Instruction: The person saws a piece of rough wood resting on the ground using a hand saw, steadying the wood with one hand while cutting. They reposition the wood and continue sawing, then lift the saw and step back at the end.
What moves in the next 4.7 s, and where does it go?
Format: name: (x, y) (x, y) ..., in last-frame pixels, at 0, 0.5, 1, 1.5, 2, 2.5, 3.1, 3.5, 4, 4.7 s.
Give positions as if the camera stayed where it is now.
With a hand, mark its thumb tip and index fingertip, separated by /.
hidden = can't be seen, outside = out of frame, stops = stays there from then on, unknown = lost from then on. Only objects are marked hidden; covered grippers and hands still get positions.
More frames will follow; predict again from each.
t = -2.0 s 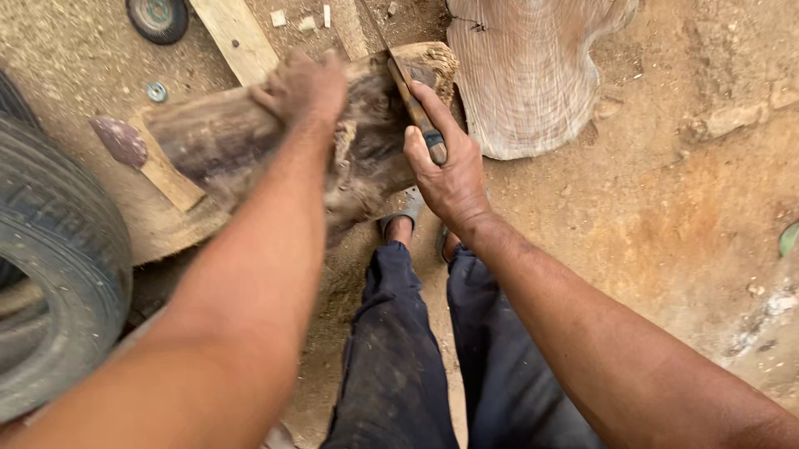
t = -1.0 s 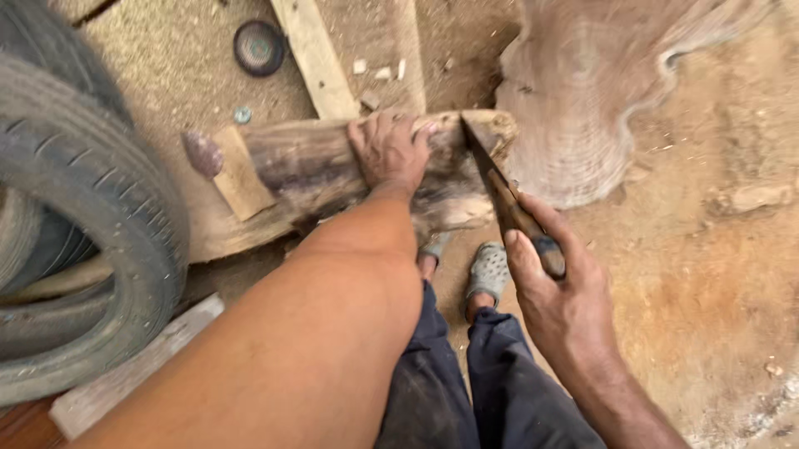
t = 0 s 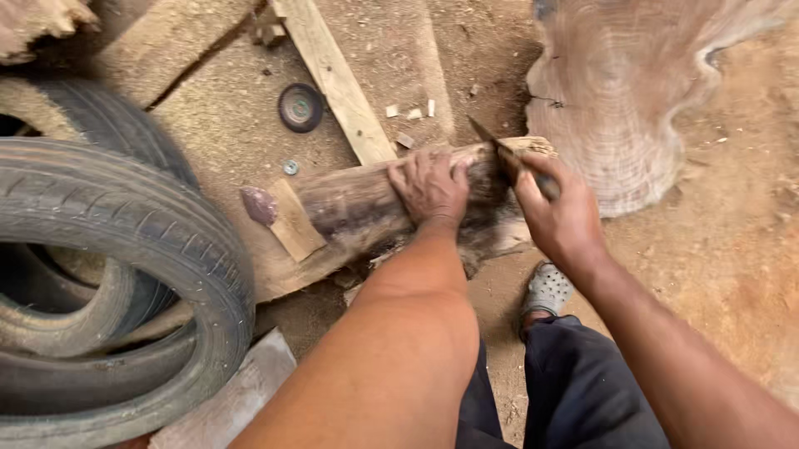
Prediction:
hand saw with wooden handle: (507, 157) (549, 234) (542, 241) (529, 217) (526, 200) (534, 219) (522, 197) (539, 226) (539, 224) (521, 199)
right hand: (514, 177)/(519, 157) (554, 268)/(557, 237) (551, 293)/(559, 248) (548, 250)/(549, 218) (534, 212)/(536, 189) (553, 253)/(555, 223) (544, 225)/(545, 199) (554, 268)/(556, 232) (550, 259)/(553, 229) (540, 226)/(545, 203)

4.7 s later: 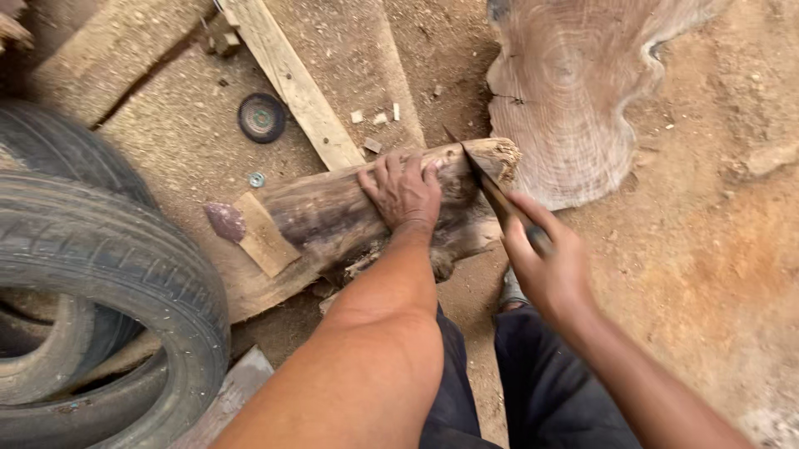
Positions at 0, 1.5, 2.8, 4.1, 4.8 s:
hand saw with wooden handle: (494, 197) (530, 238) (449, 138) (505, 239) (413, 120)
rough gnarled log: (385, 215) (388, 216) (370, 224) (355, 215) (330, 209)
left hand: (431, 169)/(417, 155) (430, 165)/(415, 155) (419, 167)/(407, 154) (410, 165)/(394, 150) (396, 160)/(383, 149)
right hand: (515, 223)/(517, 199) (544, 271)/(544, 238) (452, 150)/(462, 130) (515, 269)/(518, 230) (419, 130)/(429, 116)

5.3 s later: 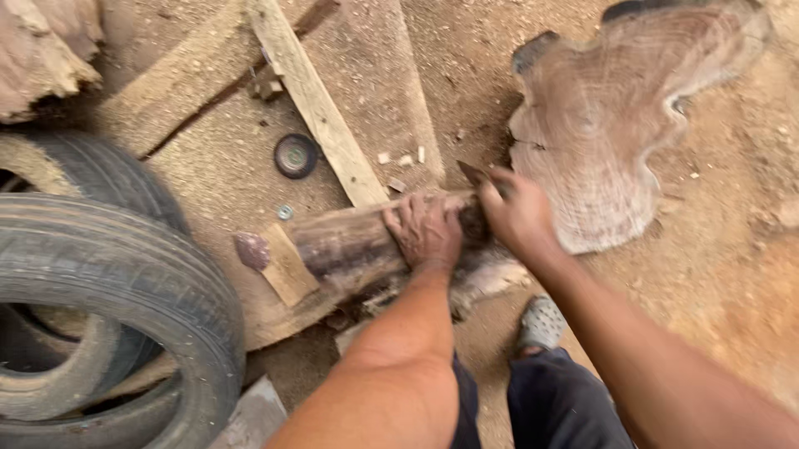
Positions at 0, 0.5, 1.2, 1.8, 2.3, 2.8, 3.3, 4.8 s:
hand saw with wooden handle: (479, 178) (482, 181) (501, 213) (511, 231) (691, 238) (643, 261) (618, 301) (611, 351)
rough gnarled log: (406, 252) (400, 255) (393, 258) (396, 256) (402, 258) (391, 271) stops
wide dusty brown plank: (402, 94) (402, 94) (402, 94) (402, 94) (402, 94) (447, 125) (456, 141) hidden
left hand: (453, 209)/(439, 196) (454, 207)/(440, 195) (447, 212)/(436, 199) (444, 207)/(434, 194) (436, 202)/(427, 196) (443, 155)/(436, 149) (462, 187)/(449, 178) (397, 301)/(410, 305)
right hand: (490, 193)/(494, 179) (497, 198)/(503, 181) (511, 237)/(513, 211) (523, 255)/(529, 220) (701, 269)/(708, 249) (642, 303)/(653, 287) (620, 334)/(630, 318) (625, 398)/(633, 365)

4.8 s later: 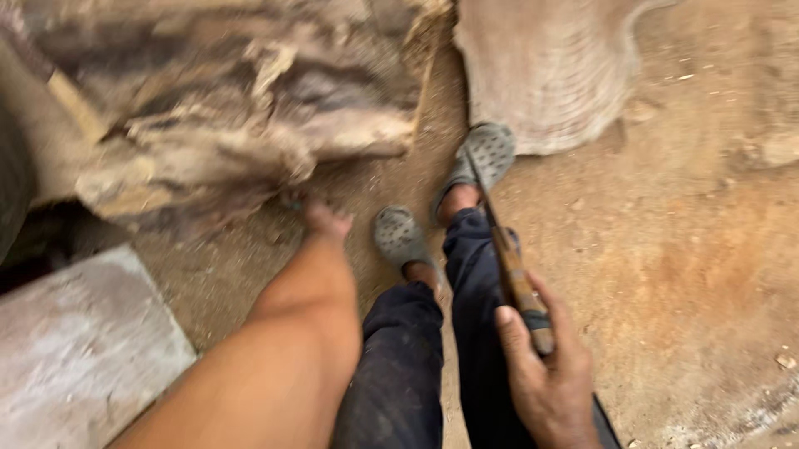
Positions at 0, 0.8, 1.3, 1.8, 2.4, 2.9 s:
hand saw with wooden handle: (507, 256) (506, 272) (503, 282) (509, 296) (566, 295) (609, 300)
wide dusty brown plank: hidden (398, 147) (407, 145) (448, 107) (449, 99) (441, 88)
left hand: (304, 186)/(328, 198) (378, 155)/(387, 160) (365, 157)/(348, 155) (427, 149)/(405, 146) (429, 142)/(410, 147) (420, 137)/(415, 148)
right hand: (505, 313)/(529, 276) (515, 326)/(531, 294) (508, 340)/(527, 306) (526, 346)/(541, 318) (593, 346)/(602, 315) (652, 342)/(648, 316)

